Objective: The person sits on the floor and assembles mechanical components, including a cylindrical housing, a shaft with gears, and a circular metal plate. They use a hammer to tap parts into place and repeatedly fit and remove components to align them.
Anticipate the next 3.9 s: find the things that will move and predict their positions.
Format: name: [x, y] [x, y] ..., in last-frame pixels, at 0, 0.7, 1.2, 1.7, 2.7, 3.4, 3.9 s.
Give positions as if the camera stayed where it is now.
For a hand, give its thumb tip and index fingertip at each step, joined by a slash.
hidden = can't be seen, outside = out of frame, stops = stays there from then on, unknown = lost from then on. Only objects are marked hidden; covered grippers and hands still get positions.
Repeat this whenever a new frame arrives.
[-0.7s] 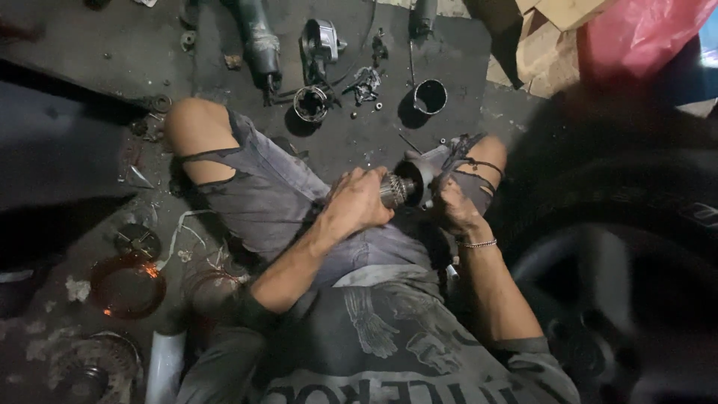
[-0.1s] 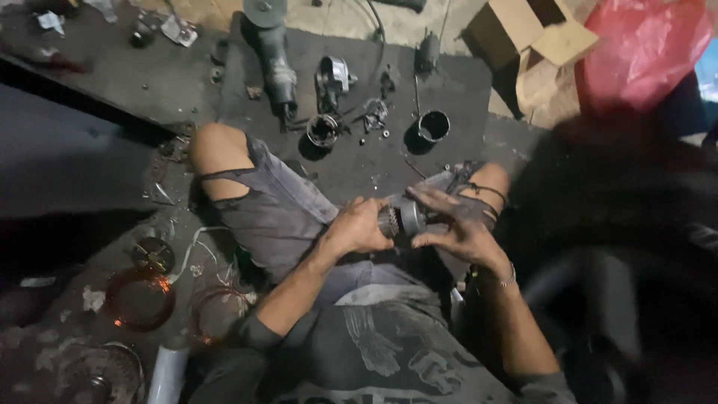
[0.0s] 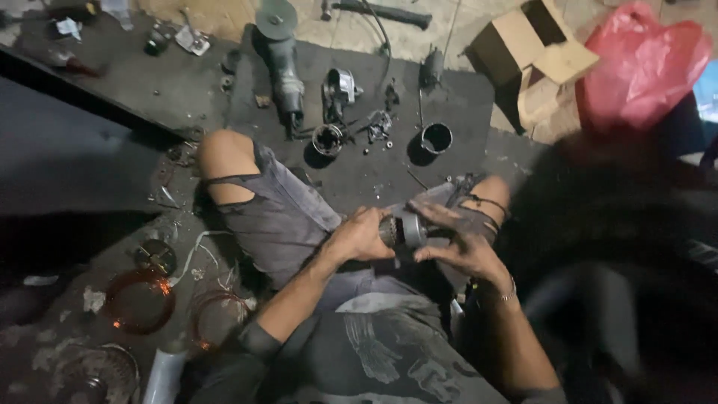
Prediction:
motor armature with geared shaft: [388, 231] [387, 241] [405, 240] [409, 243] [419, 249] stops
round gray metal end cap: [412, 229] [399, 244] [426, 239] [491, 245] [456, 243] [451, 242] [444, 245]
claw hammer with dark handle: hidden hidden hidden [493, 236] [484, 277] [521, 261] [503, 257]
left hand: [400, 255]/[389, 214] [391, 265]/[384, 223] [425, 280]/[410, 211] [435, 275]/[452, 225] [425, 284]/[442, 243] [423, 279]/[433, 241] [434, 277]/[436, 232]
right hand: [411, 257]/[414, 201] [407, 274]/[403, 217] [422, 227]/[430, 220] [479, 246]/[493, 254] [497, 308]/[492, 293] [515, 287]/[516, 283] [490, 256]/[515, 253]

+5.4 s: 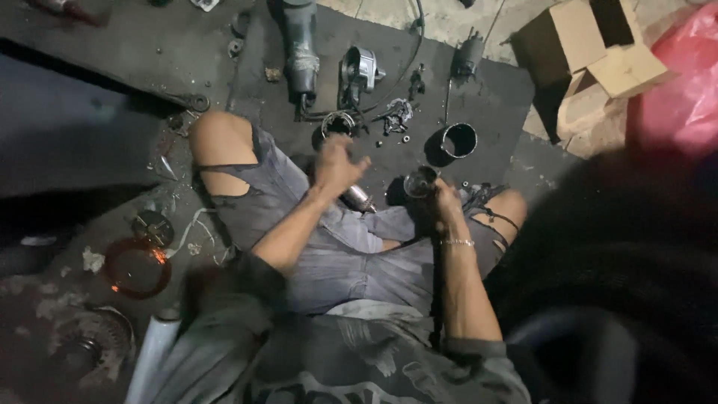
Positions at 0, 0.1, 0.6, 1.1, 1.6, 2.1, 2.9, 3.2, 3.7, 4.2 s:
round gray metal end cap: [420, 184] [409, 185] [401, 177] [402, 179] [406, 177] [406, 177] [406, 177] [406, 177] [406, 177] hidden
silver cast starter drive housing: [360, 70] [360, 70] [361, 68] [370, 59] [459, 103] [479, 141] [448, 141] stops
left hand: [367, 167]/[350, 148] [354, 143]/[320, 113] [371, 99]/[343, 40] [380, 90]/[364, 29] [461, 138]/[463, 77] [490, 126]/[452, 110] [413, 202]/[395, 183] [350, 304]/[344, 286] [272, 312]/[268, 297] [260, 312]/[268, 306]
right hand: [444, 183]/[434, 184] [422, 168]/[435, 175] [409, 177]/[418, 165] [407, 165]/[420, 171] [440, 163]/[481, 165] [439, 171]/[444, 172] [477, 162]/[494, 168] [400, 269]/[407, 251] [376, 330]/[392, 331] [481, 260]/[489, 259]

